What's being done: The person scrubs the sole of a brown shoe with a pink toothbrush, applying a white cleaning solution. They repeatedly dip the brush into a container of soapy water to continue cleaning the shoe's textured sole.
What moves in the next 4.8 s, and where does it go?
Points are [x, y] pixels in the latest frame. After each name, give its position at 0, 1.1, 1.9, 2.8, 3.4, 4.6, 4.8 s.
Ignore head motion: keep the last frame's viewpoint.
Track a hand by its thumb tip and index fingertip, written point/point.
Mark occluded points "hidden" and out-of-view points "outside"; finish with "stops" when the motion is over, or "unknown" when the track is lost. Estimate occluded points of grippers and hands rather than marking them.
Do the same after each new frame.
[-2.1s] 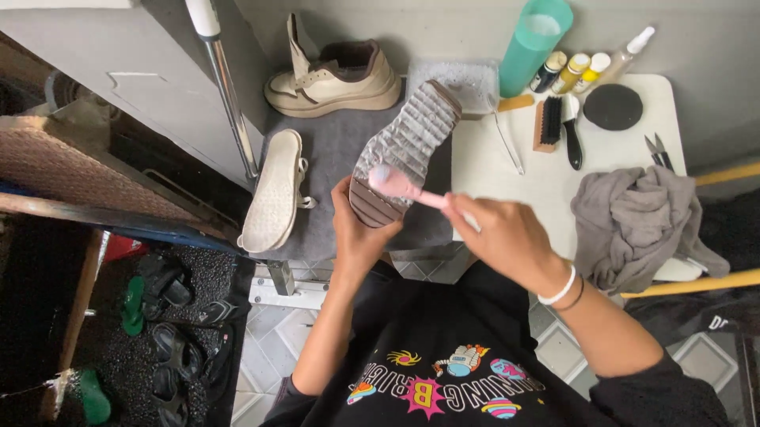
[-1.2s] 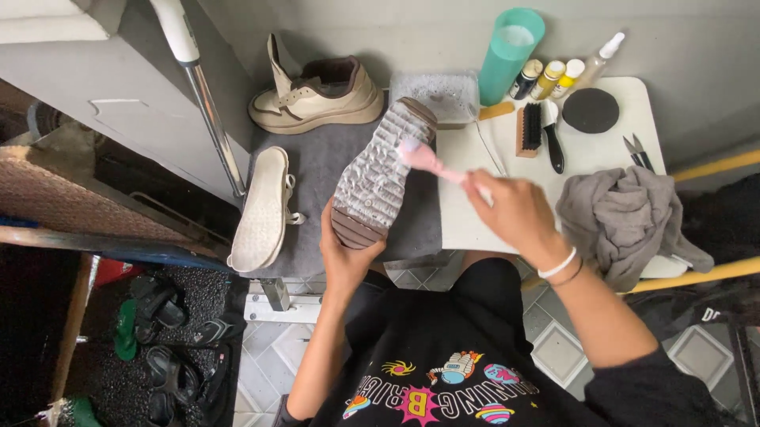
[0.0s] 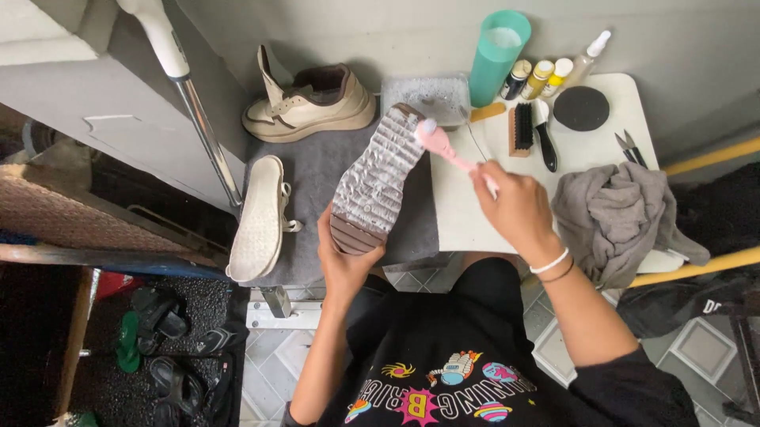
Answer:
pink toothbrush: [456, 159] [407, 208] [444, 153] [441, 175] [411, 203] [394, 209] [438, 154]
right hand: [475, 177]/[480, 181] [430, 223]/[434, 229] [464, 171]/[467, 167] [458, 190]/[463, 190] [432, 218]/[430, 215] [416, 226]/[415, 221] [455, 173]/[461, 168]

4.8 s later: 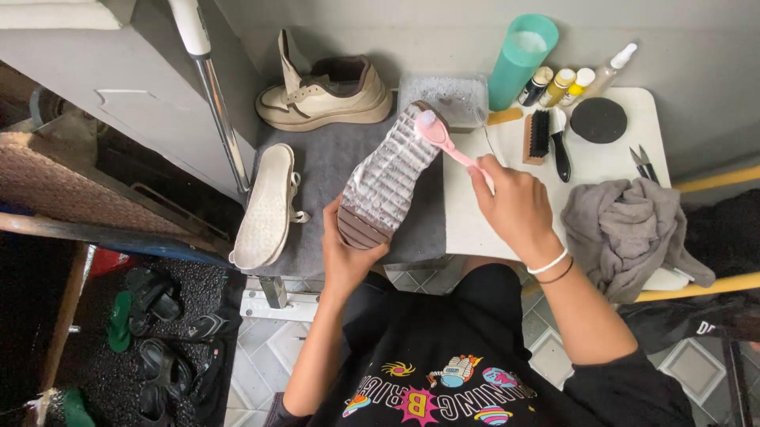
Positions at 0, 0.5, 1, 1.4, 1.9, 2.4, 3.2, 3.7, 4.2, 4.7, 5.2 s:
pink toothbrush: [457, 154] [422, 204] [437, 185] [414, 208] [444, 166] [431, 192] [452, 170] [436, 199] [452, 172] [433, 187] [444, 167]
right hand: [473, 175]/[480, 170] [447, 223]/[449, 223] [457, 208]/[461, 209] [435, 224]/[440, 228] [459, 190]/[466, 190] [455, 211]/[457, 209] [468, 194]/[473, 191] [457, 217]/[464, 217] [461, 193]/[476, 198] [450, 201]/[462, 205] [455, 189]/[468, 187]

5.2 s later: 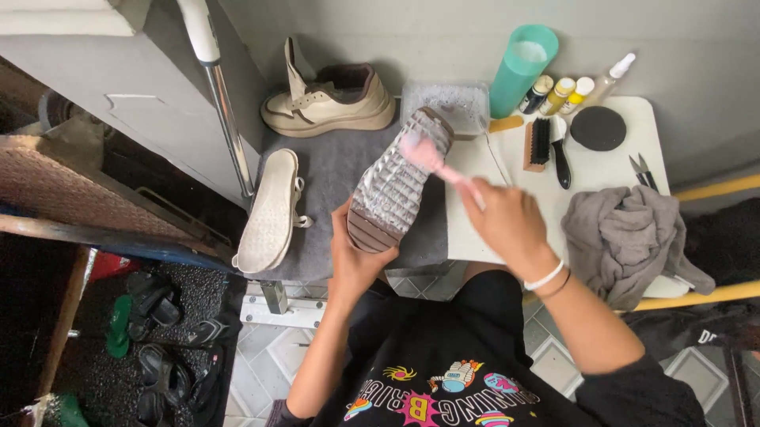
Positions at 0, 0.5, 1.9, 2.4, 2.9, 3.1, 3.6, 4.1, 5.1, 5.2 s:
pink toothbrush: [448, 173] [426, 205] [462, 168] [419, 202] [457, 156] [472, 114] [476, 111] [415, 200] [437, 165] [439, 162]
left hand: [401, 244]/[354, 199] [393, 245]/[349, 205] [393, 245]/[349, 205] [392, 242]/[347, 204] [393, 247]/[348, 207] [391, 246]/[345, 209] [388, 246]/[341, 209] [388, 241]/[339, 206] stops
right hand: [458, 195]/[471, 193] [439, 219]/[445, 216] [471, 186]/[484, 190] [437, 220]/[448, 216] [474, 172]/[487, 177] [490, 127]/[507, 132] [488, 118]/[502, 126] [434, 216]/[443, 215] [442, 191]/[455, 191] [451, 179]/[463, 181]

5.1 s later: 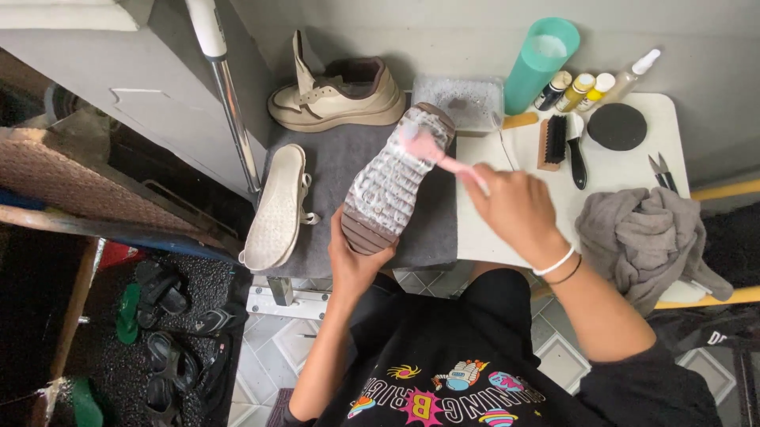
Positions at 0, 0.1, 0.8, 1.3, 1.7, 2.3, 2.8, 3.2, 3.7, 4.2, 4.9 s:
pink toothbrush: [449, 164] [451, 161] [429, 222] [475, 165] [448, 192] [475, 151] [416, 205] [452, 158] [425, 218] [465, 174] [444, 183]
right hand: [454, 191]/[467, 190] [464, 178]/[476, 180] [445, 239]/[451, 235] [492, 185]/[505, 186] [468, 207]/[478, 206] [493, 169]/[504, 174] [433, 217]/[446, 218] [471, 175]/[478, 179] [447, 235]/[452, 236] [474, 200]/[488, 201] [461, 204]/[469, 201]

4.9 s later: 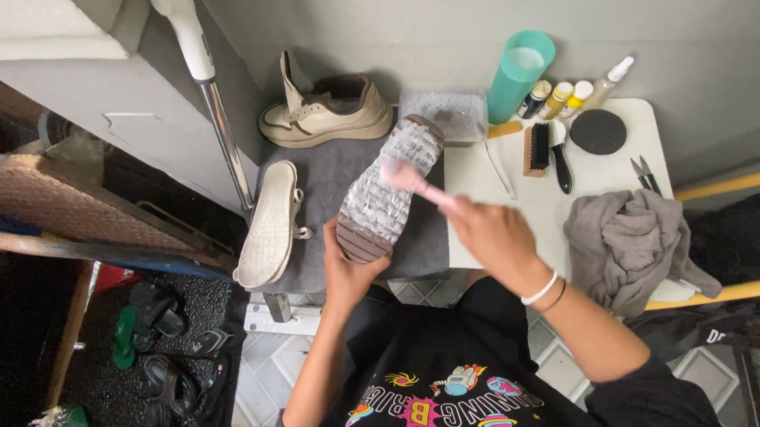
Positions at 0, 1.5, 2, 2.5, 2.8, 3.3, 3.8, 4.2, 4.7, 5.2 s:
pink toothbrush: [432, 193] [451, 140] [443, 167] [429, 200] [428, 207] [420, 222] [451, 165] [424, 194] [442, 170] [401, 219]
right hand: [450, 214]/[457, 210] [472, 155]/[477, 163] [462, 187]/[469, 189] [446, 214]/[454, 212] [448, 221]/[455, 220] [439, 242]/[441, 237] [466, 182]/[480, 187] [437, 213]/[446, 213] [454, 187]/[468, 189] [420, 236]/[425, 236]

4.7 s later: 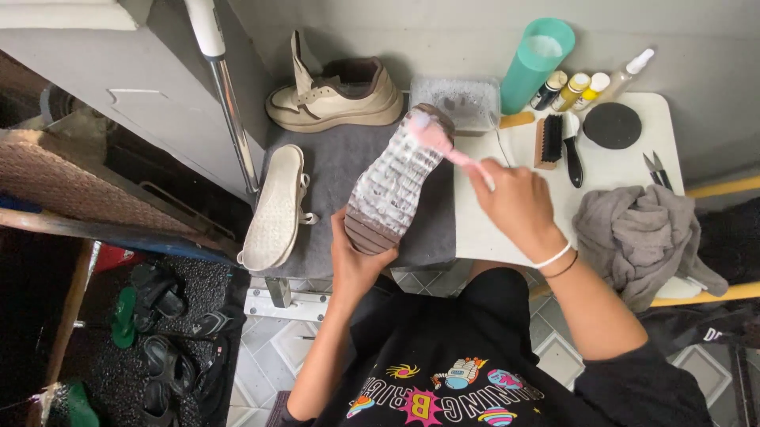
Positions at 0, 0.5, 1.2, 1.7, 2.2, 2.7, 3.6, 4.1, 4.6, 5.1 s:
pink toothbrush: [455, 157] [411, 206] [453, 156] [438, 189] [438, 199] [470, 162] [447, 145] [455, 122] [439, 184] [427, 205]
right hand: [467, 174]/[481, 178] [430, 223]/[435, 224] [468, 172]/[478, 176] [451, 206]/[466, 207] [455, 222]/[465, 222] [481, 186]/[492, 190] [460, 167]/[470, 171] [473, 138]/[486, 145] [456, 201]/[468, 199] [442, 221]/[446, 224]

